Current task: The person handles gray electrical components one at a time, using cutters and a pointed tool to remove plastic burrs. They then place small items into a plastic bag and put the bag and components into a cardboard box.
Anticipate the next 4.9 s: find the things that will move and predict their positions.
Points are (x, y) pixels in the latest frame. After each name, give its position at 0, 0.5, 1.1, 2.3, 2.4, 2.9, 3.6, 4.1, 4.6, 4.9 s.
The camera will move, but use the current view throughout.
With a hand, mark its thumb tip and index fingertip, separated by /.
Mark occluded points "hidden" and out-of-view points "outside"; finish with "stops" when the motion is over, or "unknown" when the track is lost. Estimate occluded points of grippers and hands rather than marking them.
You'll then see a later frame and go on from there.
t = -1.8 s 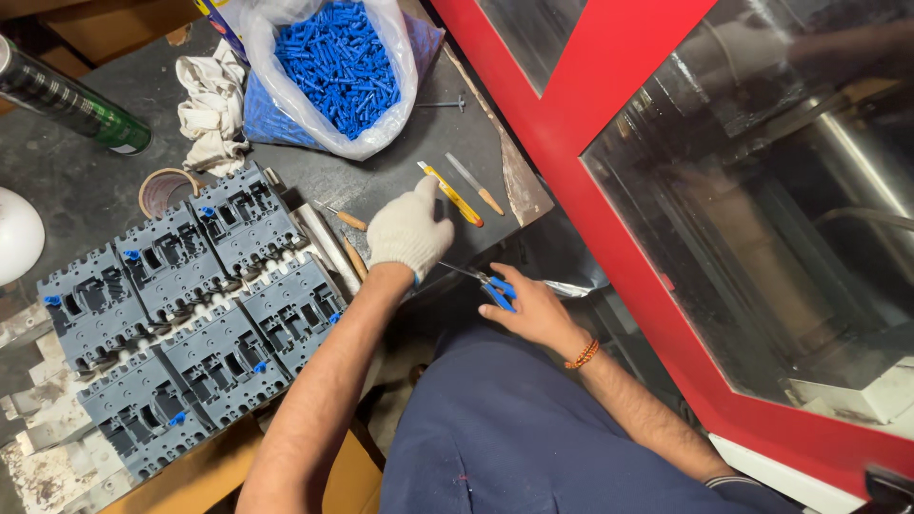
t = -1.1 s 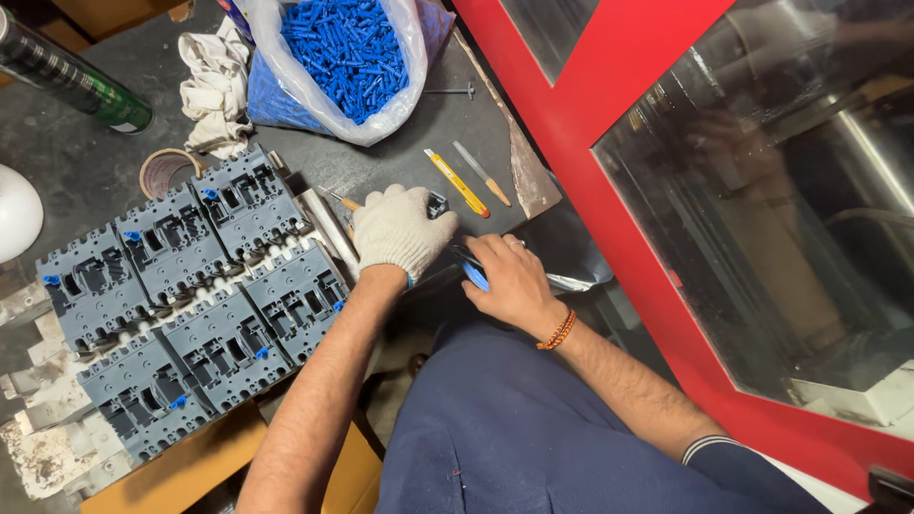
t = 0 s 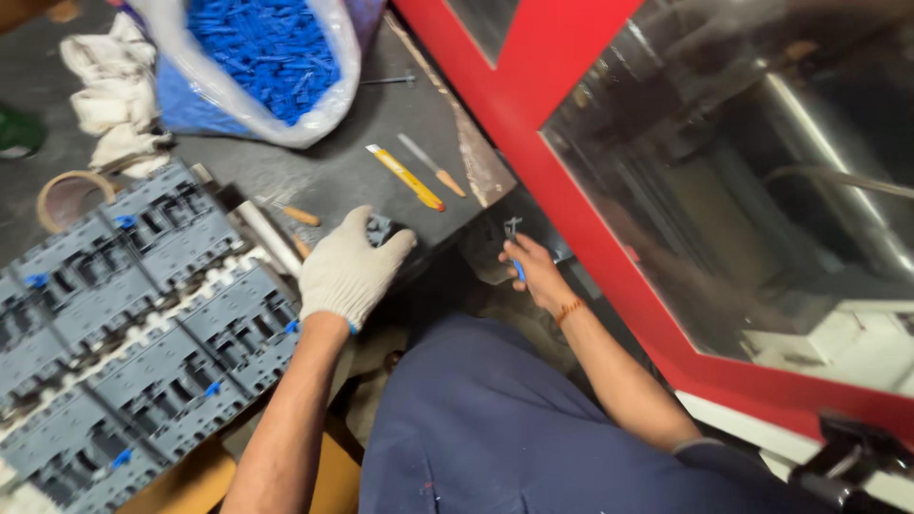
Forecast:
gray plastic breaker housing: (383, 236) (364, 277) (286, 343) (315, 314) (317, 313) (303, 321) (311, 333) (361, 327) (402, 218) (403, 206)
blue-handled cutters: (516, 257) (487, 264) (287, 412) (295, 375) (301, 368) (300, 349) (318, 236) (318, 216) (318, 216) hidden
flat file with wooden handle: (431, 164) (431, 164) (431, 164) (431, 164) (431, 164) (431, 164) (431, 164) (427, 157) (453, 264) (437, 264)
left hand: (407, 236)/(366, 210) (339, 267)/(339, 245) (268, 358)/(242, 325) (350, 397)/(337, 346) (354, 396)/(338, 344) (330, 380)/(322, 344) (330, 375)/(284, 344) (342, 326)/(332, 296) (424, 224)/(407, 216) (425, 213)/(414, 209)
right hand: (506, 245)/(504, 234) (478, 275)/(481, 244) (400, 351)/(374, 289) (401, 344)/(384, 285) (401, 344)/(385, 285) (398, 340)/(376, 286) (336, 245)/(344, 199) (434, 170)/(441, 171) (459, 271)/(468, 296) (446, 269)/(458, 291)

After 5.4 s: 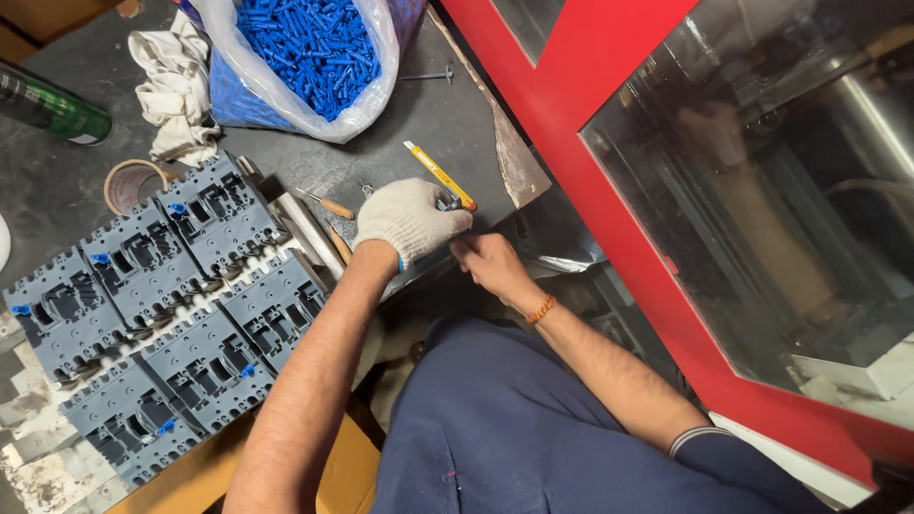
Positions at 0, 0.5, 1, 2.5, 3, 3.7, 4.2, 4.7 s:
gray plastic breaker housing: (446, 211) (437, 216) (433, 218) (435, 221) (428, 215) (424, 209) (417, 202) (409, 242)
flat file with wooden handle: (457, 246) (453, 243) (448, 241) (494, 279) (451, 276) (439, 269) (435, 266) (458, 308)
left hand: (467, 222)/(454, 216) (463, 219)/(444, 214) (460, 218)/(432, 219) (423, 253)/(424, 187) (452, 225)/(421, 215) (449, 221)/(422, 218) (443, 216)/(417, 219) (436, 222)/(414, 221)
right hand: (453, 243)/(464, 267) (451, 245)/(464, 272) (449, 246)/(464, 272) (503, 289)/(513, 313) (460, 285)/(477, 304) (441, 274)/(457, 301) (437, 271)/(456, 298) (467, 320)/(484, 340)

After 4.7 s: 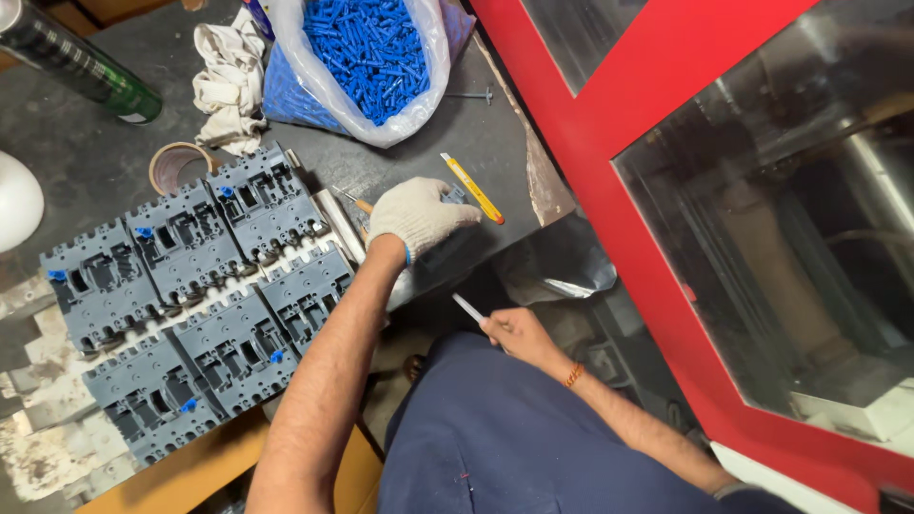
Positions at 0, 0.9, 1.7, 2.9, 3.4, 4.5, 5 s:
gray plastic breaker housing: (447, 236) (369, 352) (275, 353) outside outside outside outside
flat file with wooden handle: (473, 311) (480, 180) (476, 196) stops
yellow utility knife: (473, 188) (473, 188) (360, 257) (273, 394) (280, 408) (280, 416) (320, 370)
left hand: (477, 218)/(452, 217) (322, 351)/(326, 304) (184, 416)/(211, 349) outside/(117, 513) outside/(128, 511) outside outside
right hand: (482, 322)/(496, 344) (482, 188)/(490, 186) (346, 278)/(343, 282) (229, 450)/(208, 447) (248, 452)/(239, 444) (233, 476)/(222, 468) (271, 454)/(281, 449)

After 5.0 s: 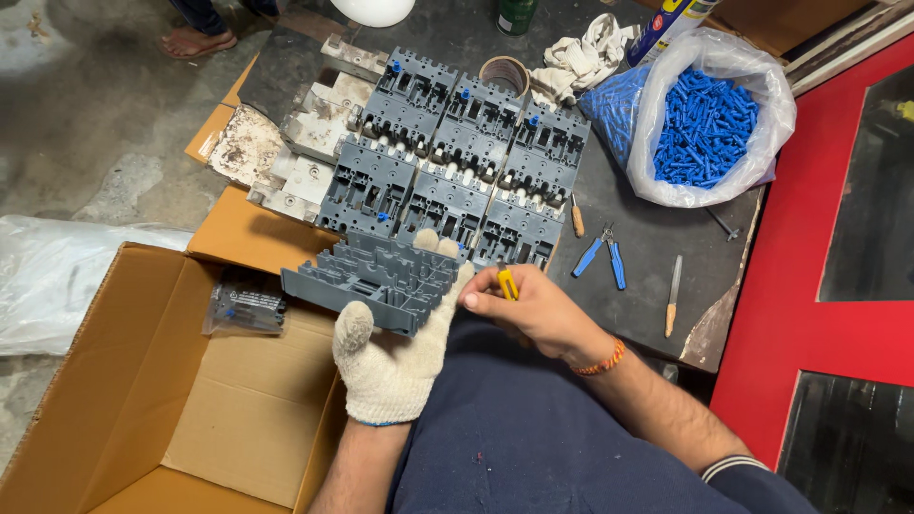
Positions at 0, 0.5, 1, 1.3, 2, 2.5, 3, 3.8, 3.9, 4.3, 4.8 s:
gray plastic breaker housing: (374, 281) (349, 284) (360, 298) (412, 333) (424, 339) (420, 330) (369, 310) (389, 327) stops
yellow utility knife: (507, 284) (496, 283) (478, 274) (437, 305) (441, 319) (444, 296) (460, 323) (423, 336) (424, 339) (428, 343) (433, 334)
left hand: (352, 312)/(391, 240) (329, 321)/(363, 239) (294, 298)/(395, 261) (365, 288)/(440, 302) (387, 291)/(456, 303) (375, 283)/(452, 292) (373, 367)/(402, 261) (416, 383)/(379, 290) stops
right hand: (470, 300)/(469, 304) (459, 305)/(467, 312) (500, 288)/(473, 268) (478, 310)/(446, 295) (475, 320)/(449, 313) (469, 302)/(457, 289) (482, 335)/(465, 316) (449, 354)/(458, 343) (452, 358)/(458, 345) (456, 361)/(452, 344) (461, 354)/(455, 336)

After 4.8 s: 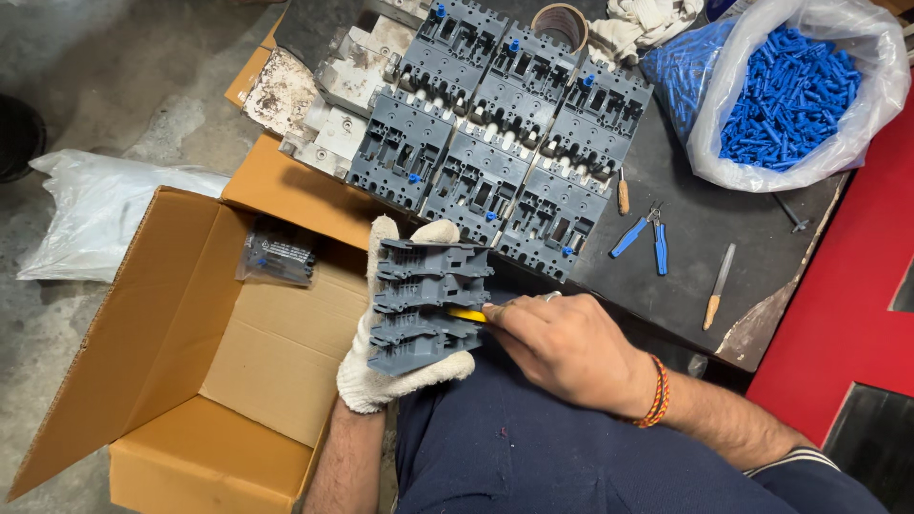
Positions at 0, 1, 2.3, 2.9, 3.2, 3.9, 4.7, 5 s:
gray plastic breaker housing: (428, 304) (473, 257) (462, 251) (533, 253) (582, 289) (545, 266) (515, 253) (507, 247)
yellow utility knife: (468, 314) (574, 239) (543, 264) (699, 255) (698, 268) stops
small blue plastic pin: hidden hidden hidden hidden hidden hidden (797, 121) (634, 226)
left hand: (441, 354)/(416, 254) (375, 286)/(425, 217) (442, 264)/(443, 227) (477, 243)/(488, 208) (556, 255)/(572, 250) (544, 245)/(565, 242) (495, 238)/(507, 228) (499, 238)/(513, 203)
right hand: (496, 338)/(492, 318) (528, 248)/(526, 260) (561, 268)/(544, 258) (699, 269)/(720, 257) (664, 282)/(658, 243) (759, 173)/(756, 169) (787, 122)/(796, 106) (641, 229)/(635, 215)

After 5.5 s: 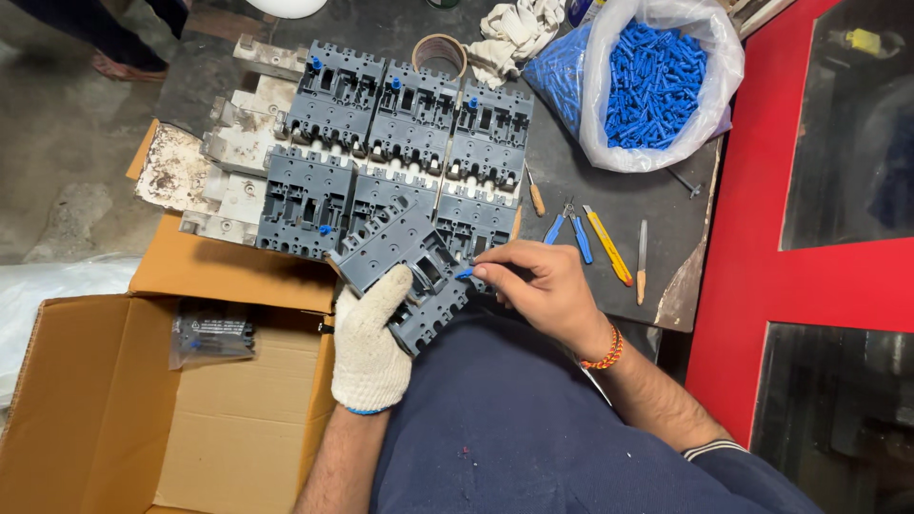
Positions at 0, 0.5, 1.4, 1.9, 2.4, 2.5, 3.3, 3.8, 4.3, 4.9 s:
gray plastic breaker housing: (404, 274) (416, 281) (418, 282) (390, 289) (390, 292) (379, 279) (373, 279) (416, 305) (399, 298) (390, 259)
wooden-handled pointed tool: (517, 223) (517, 223) (520, 238) (519, 221) (542, 217) (510, 253) (452, 283) (471, 300) (563, 233) (516, 248)
small blue plastic pin: (466, 273) (459, 287) (460, 285) (431, 284) (413, 285) (412, 272) (420, 277) (446, 286) (436, 281) (427, 241)
left hand: (398, 277)/(395, 242) (426, 286)/(428, 267) (409, 281)/(418, 255) (375, 283)/(381, 251) (349, 287)/(354, 246) (349, 280)/(357, 242) (392, 295)/(381, 261) (423, 335)/(416, 273) (391, 301)/(383, 265) (341, 264)/(361, 241)
right hand: (482, 272)/(480, 267) (465, 296)/(469, 283) (508, 266)/(521, 241) (512, 241)/(531, 233) (554, 245)/(543, 248) (527, 265)/(516, 261) (467, 300)/(464, 282) (492, 296)/(482, 321) (556, 248)/(565, 220) (515, 247)/(508, 229)

